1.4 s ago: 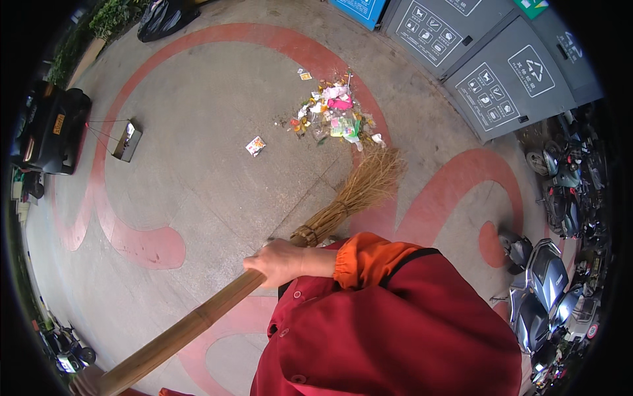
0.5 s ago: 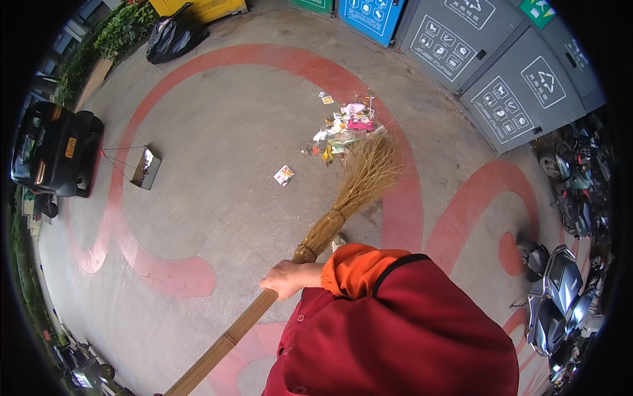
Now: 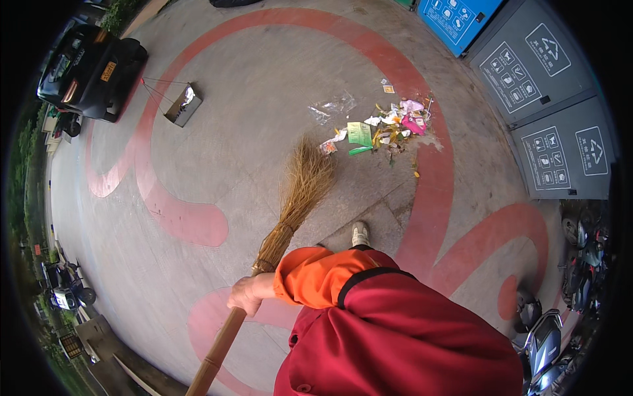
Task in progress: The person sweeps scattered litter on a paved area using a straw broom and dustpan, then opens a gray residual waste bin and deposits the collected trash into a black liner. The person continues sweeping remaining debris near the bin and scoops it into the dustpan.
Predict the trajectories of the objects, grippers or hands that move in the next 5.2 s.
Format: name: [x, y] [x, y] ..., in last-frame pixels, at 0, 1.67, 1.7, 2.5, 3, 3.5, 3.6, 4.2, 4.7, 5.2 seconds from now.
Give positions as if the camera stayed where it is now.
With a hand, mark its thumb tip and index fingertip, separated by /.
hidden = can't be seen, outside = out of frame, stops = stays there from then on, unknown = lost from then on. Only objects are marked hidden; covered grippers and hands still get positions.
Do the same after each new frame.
straw broom with bamboo handle: [263, 267] [419, 242] [437, 242] [574, 299] [582, 298] hidden [600, 294] [597, 285] hidden [600, 280]
gray residual waste cabinet door: [564, 156] [564, 156] [564, 156] [564, 156] [564, 156] [564, 156] [564, 156] [564, 156] [564, 156] [577, 147]
pile of mixed litter: [386, 127] [454, 128] stops
small white and orange packet: [327, 148] [377, 142] [377, 142] [377, 142] hidden hidden hidden hidden hidden hidden
left hand: outside [128, 301]/[132, 290] [143, 295]/[147, 285] unknown
right hand: [254, 314]/[245, 310] [359, 237]/[370, 227] [379, 233]/[391, 224] [561, 281]/[559, 286] [572, 280]/[569, 286] unknown

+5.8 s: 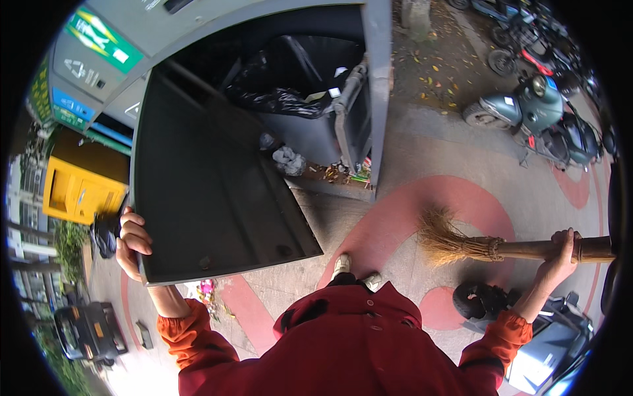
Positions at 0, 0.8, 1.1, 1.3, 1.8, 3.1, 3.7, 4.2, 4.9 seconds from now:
straw broom with bamboo handle: [524, 249] [508, 214] [521, 226] [531, 228] [510, 231] [523, 224] [518, 220] [521, 251] [514, 218]
gray residual waste cabinet door: [208, 188] [176, 188] [168, 160] stops
gray wheelie bin with black liner: [302, 99] [302, 99] [302, 99] [302, 99] [300, 86] [297, 89] [302, 98] [299, 108] [297, 119]
left hand: [124, 242]/[145, 250] [163, 238]/[164, 237] [271, 185]/[273, 181] [318, 157]/[321, 150] [361, 111]/[359, 97] [357, 102]/[349, 89] [311, 140]/[317, 125] [290, 161]/[291, 151] [301, 161]/[294, 155]
right hand: [569, 230]/[567, 235] [542, 180]/[544, 184] [558, 200]/[559, 201] [566, 205]/[564, 209] [570, 214]/[559, 224] [566, 199]/[560, 211] [560, 196]/[553, 208] [566, 237]/[558, 246] [546, 193]/[544, 202]

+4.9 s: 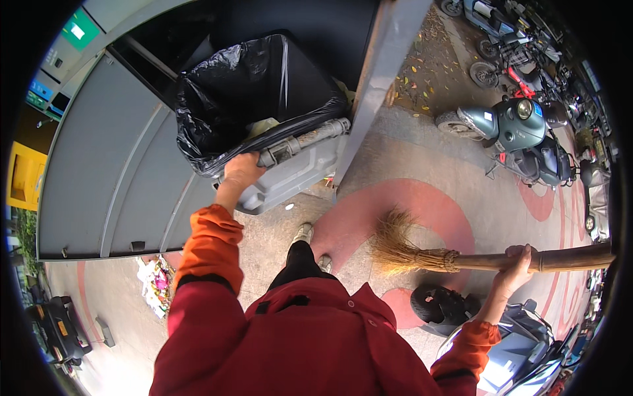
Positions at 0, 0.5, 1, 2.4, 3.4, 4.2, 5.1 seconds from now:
straw broom with bamboo handle: [490, 261] [485, 241] [481, 243] [516, 247] [433, 232] [454, 110] [454, 110]
gray wheelie bin with black liner: [262, 114] [268, 115] [239, 115] [243, 110] [230, 115] [220, 112] [246, 114]
left hand: [264, 169]/[256, 161] [262, 169]/[254, 160] [279, 186]/[271, 180] [282, 188]/[273, 177] [200, 137]/[186, 134] [205, 141]/[183, 138] [205, 139]/[184, 137]
right hand: [526, 245]/[522, 251] [508, 220]/[507, 225] [504, 215]/[503, 220] [492, 231]/[499, 236] [311, 247]/[327, 223] [304, 78]/[309, 57] [329, 84]/[349, 76]

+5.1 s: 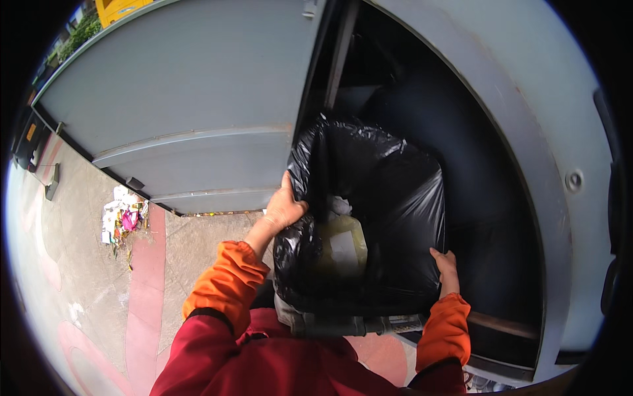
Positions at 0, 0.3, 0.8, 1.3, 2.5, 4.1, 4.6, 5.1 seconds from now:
straw broom with bamboo handle: [524, 390] [524, 390] [524, 390] [524, 390] outside outside outside outside
gray wheelie bin with black liner: [358, 223] [353, 217] [355, 219] [382, 219] [379, 226] [346, 235] [266, 300] [206, 316]
left hand: [300, 202]/[279, 170] [294, 195]/[281, 162] [298, 200]/[278, 165] [339, 189]/[322, 155] [375, 309]/[383, 306] [244, 296]/[257, 291] [162, 328]/[170, 328] [152, 377]/[153, 374]
right hand: [429, 248]/[444, 248] [424, 249]/[437, 253] [427, 246]/[441, 254] [443, 244]/[454, 254] outside outside outside outside

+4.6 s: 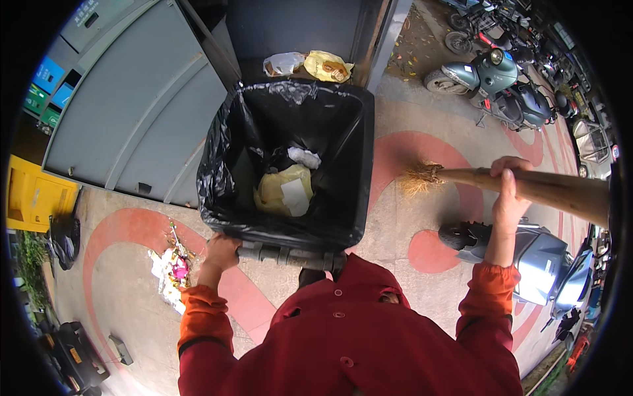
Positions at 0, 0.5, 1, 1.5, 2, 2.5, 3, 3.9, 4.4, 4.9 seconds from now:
straw broom with bamboo handle: [500, 181] [489, 140] [476, 128] [445, 105] [445, 109] [436, 107] [413, 93] [322, 161] [270, 145] [269, 119]
gray wheelie bin with black liner: [287, 168] [271, 236] [243, 280] [254, 293] [237, 281] [213, 254] [219, 261] stops
red and white toothpaste box: hidden hidden [331, 187] [331, 187] [331, 187] [331, 187] [331, 187] [331, 187] [316, 127] [267, 139]
left hand: [232, 254]/[239, 249] [289, 343]/[288, 339] [247, 381]/[249, 377] [263, 387]/[265, 384] [276, 374]/[274, 369] [232, 340]/[225, 328] [232, 344]/[219, 337] [280, 183]/[237, 163] [128, 285]/[106, 264] unknown
right hand: [503, 168]/[507, 164] [492, 163]/[497, 160] [476, 176]/[482, 171] [415, 103]/[420, 101] [395, 71]/[400, 69] [390, 111]/[397, 109] [380, 106]/[386, 99] [354, 157]/[353, 146] [244, 223]/[235, 212] [253, 149]/[243, 138]

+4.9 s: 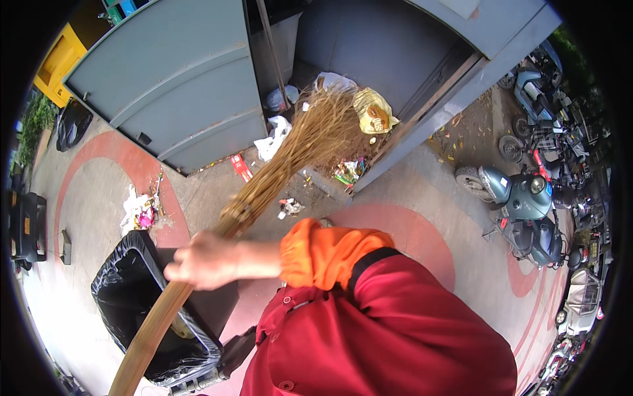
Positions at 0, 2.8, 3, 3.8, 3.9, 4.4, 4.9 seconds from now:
straw broom with bamboo handle: [218, 238] [288, 174] [291, 144] [260, 250] [249, 276] [292, 233] [277, 293]
yellow plastic trash bag: [374, 111] [365, 122] [360, 124] [339, 160] [336, 163] [336, 163] [311, 161]
clump of small colorful wrappers: [347, 172] [336, 192] [330, 205] stops
right hand: [194, 280]/[183, 268] [261, 197]/[262, 183] [278, 163]/[279, 152] [238, 288]/[228, 279] [220, 320]/[209, 310] [290, 245]/[280, 237] [276, 314]/[267, 315]

